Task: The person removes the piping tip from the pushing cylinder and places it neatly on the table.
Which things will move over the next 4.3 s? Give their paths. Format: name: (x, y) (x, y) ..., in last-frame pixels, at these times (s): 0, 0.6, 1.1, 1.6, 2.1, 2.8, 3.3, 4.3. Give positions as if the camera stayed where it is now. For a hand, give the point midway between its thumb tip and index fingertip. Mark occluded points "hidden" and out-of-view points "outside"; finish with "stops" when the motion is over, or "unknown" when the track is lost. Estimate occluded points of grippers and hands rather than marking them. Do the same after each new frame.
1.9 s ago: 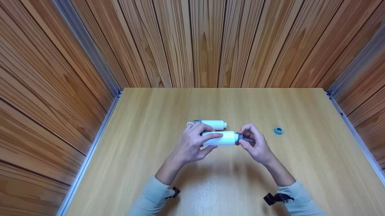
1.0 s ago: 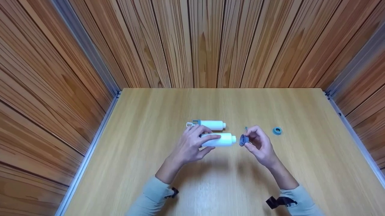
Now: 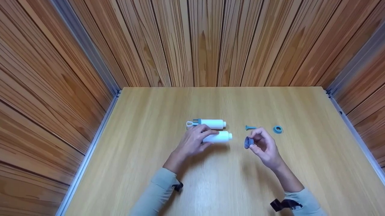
gray coupler ring: (248, 143) (246, 143) (245, 144) (245, 144) (245, 144) (244, 143) (240, 143) (231, 142)
gray piping tip: hidden hidden hidden hidden hidden (250, 144) (246, 146) (237, 145)
right hand: (253, 142) (251, 143) (250, 143) (250, 143) (250, 143) (248, 143) (241, 143) (235, 143)

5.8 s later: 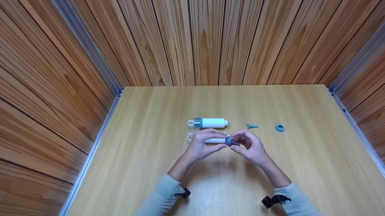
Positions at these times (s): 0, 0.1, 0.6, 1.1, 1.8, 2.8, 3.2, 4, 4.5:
gray piping tip: (234, 143) (232, 142) (229, 139) (229, 138) (230, 139) (227, 140) stops

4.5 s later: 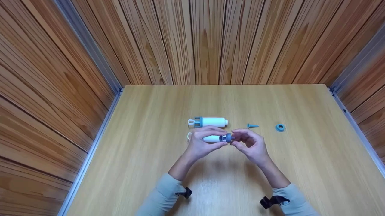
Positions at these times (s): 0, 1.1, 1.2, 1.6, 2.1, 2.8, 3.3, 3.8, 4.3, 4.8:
gray coupler ring: (229, 137) (233, 137) (233, 137) (233, 137) (237, 136) (252, 136) (266, 136) (278, 138) (284, 137) (286, 137)
gray piping tip: (226, 137) (228, 137) (228, 137) (228, 136) (227, 134) (238, 132) (250, 134) (260, 135) stops
left hand: (230, 138) (230, 137) (230, 137) (229, 136) (229, 135) (240, 132) (252, 133) (261, 135) (266, 135) (265, 137)
right hand: (236, 139) (238, 138) (238, 138) (238, 138) (242, 137) (257, 137) (271, 137) (281, 139) (288, 138) (290, 138)

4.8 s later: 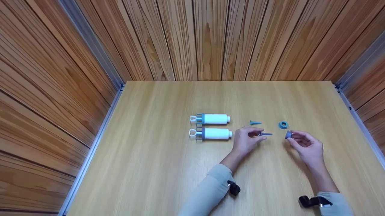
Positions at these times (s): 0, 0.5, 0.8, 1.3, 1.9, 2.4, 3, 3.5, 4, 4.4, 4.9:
gray piping tip: (265, 134) (262, 137) (260, 138) stops
left hand: (268, 134) (265, 137) (263, 138) (260, 138) (260, 137) (260, 137) (261, 136) (265, 132) (266, 133) (260, 134) (245, 132)

